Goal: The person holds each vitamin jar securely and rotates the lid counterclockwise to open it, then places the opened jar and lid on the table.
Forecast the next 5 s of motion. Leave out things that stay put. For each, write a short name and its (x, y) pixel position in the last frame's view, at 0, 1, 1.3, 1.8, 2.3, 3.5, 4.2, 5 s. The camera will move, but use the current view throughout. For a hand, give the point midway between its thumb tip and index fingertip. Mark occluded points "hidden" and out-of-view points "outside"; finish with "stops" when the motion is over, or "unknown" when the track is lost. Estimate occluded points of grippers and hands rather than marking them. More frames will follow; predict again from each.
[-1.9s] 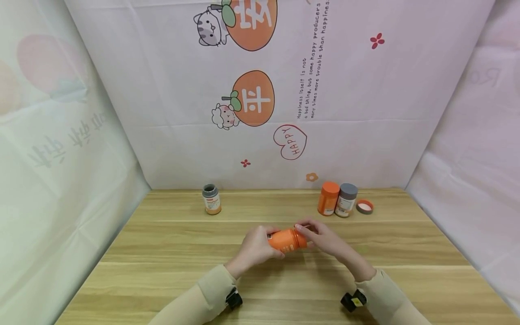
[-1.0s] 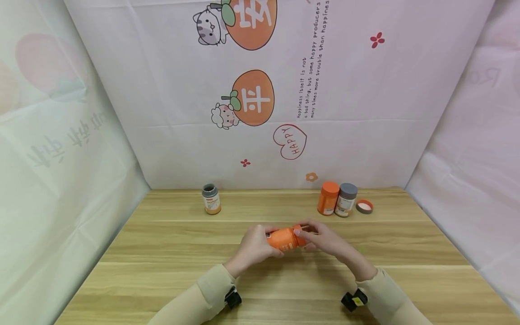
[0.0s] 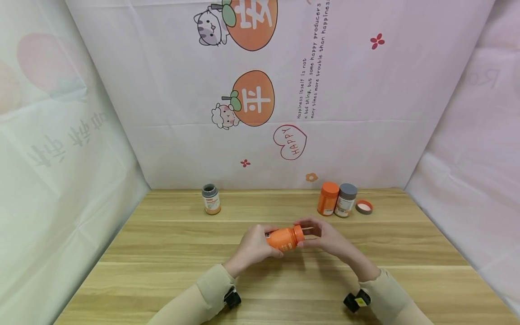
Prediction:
orange vitamin jar: (281, 239) (281, 240) (281, 239) (280, 239) (279, 238) (277, 230) (268, 223) (255, 219)
orange jar lid: (298, 235) (300, 239) (299, 238) (298, 237) (297, 236) (303, 233) (312, 229) (320, 230)
left hand: (287, 245) (288, 245) (287, 244) (286, 244) (286, 244) (283, 235) (274, 228) (262, 223)
right hand: (301, 233) (302, 231) (300, 229) (299, 232) (300, 233) (308, 231) (315, 229) (322, 228)

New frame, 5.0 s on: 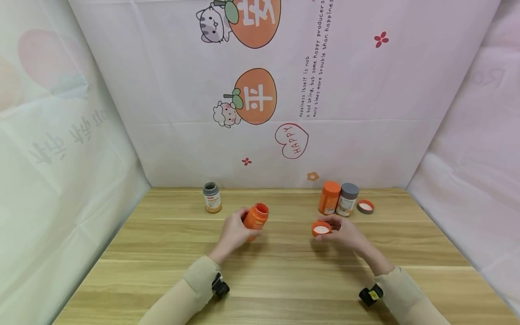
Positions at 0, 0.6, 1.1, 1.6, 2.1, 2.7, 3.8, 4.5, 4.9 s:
orange vitamin jar: (256, 218) (246, 216) (238, 215) (231, 214) (224, 214) (215, 212) (206, 211) stops
orange jar lid: (322, 229) (328, 227) (335, 227) (343, 226) (350, 225) (357, 221) (365, 219) (369, 217) (370, 217)
left hand: (263, 222) (253, 219) (244, 217) (238, 216) (231, 216) (223, 215) (212, 212) stops
right hand: (324, 227) (330, 226) (336, 225) (344, 223) (352, 223) (360, 221) (369, 219) (374, 218) (375, 218)

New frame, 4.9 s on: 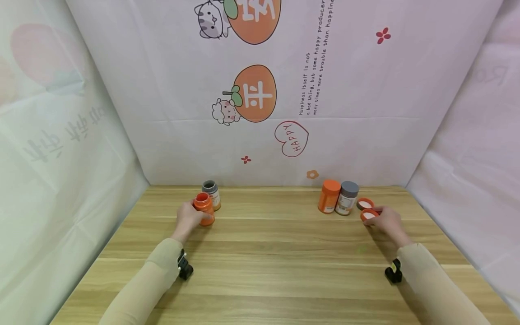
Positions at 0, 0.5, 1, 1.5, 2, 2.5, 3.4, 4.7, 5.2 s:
left hand: (210, 210) (211, 209) (210, 209) (210, 209) (208, 212) (205, 219) (229, 221) (274, 209) (284, 208)
right hand: (375, 217) (375, 217) (377, 217) (378, 217) (380, 219) (383, 222) (377, 225) (356, 224) (354, 224)

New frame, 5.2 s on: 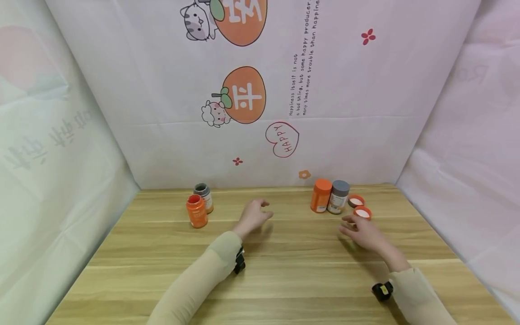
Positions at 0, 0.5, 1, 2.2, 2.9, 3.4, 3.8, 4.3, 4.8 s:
tall orange vitamin jar: (320, 199) (320, 199) (320, 199) (320, 199) (321, 199) (321, 200) (319, 201) (311, 203) (302, 202)
orange jar lid: (323, 184) (323, 184) (323, 184) (323, 184) (323, 184) (323, 186) (322, 187) (313, 190) (304, 188)
left hand: (276, 209) (290, 206) (300, 203) (319, 193) (327, 194) (328, 195) (327, 200) (319, 202) (310, 200)
right hand: (345, 222) (344, 222) (341, 222) (340, 222) (340, 223) (341, 223) (340, 223) (336, 221) (330, 220)

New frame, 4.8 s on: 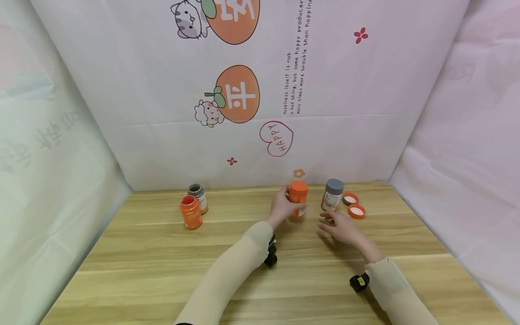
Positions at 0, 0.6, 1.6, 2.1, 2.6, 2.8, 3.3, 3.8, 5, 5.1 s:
tall orange vitamin jar: (297, 201) (290, 202) (278, 205) (273, 208) (271, 216) (271, 219) (271, 225) (271, 228) (274, 235) (274, 235)
orange jar lid: (299, 187) (294, 187) (286, 194) (281, 199) (282, 208) (283, 211) (284, 217) (286, 220) stops
left hand: (305, 199) (299, 200) (286, 207) (279, 212) (277, 220) (277, 223) (277, 229) (277, 233) (282, 238) (281, 239)
right hand: (325, 219) (319, 217) (308, 213) (301, 211) (298, 206) (296, 206) (291, 208) (287, 211) (286, 223) (286, 223)

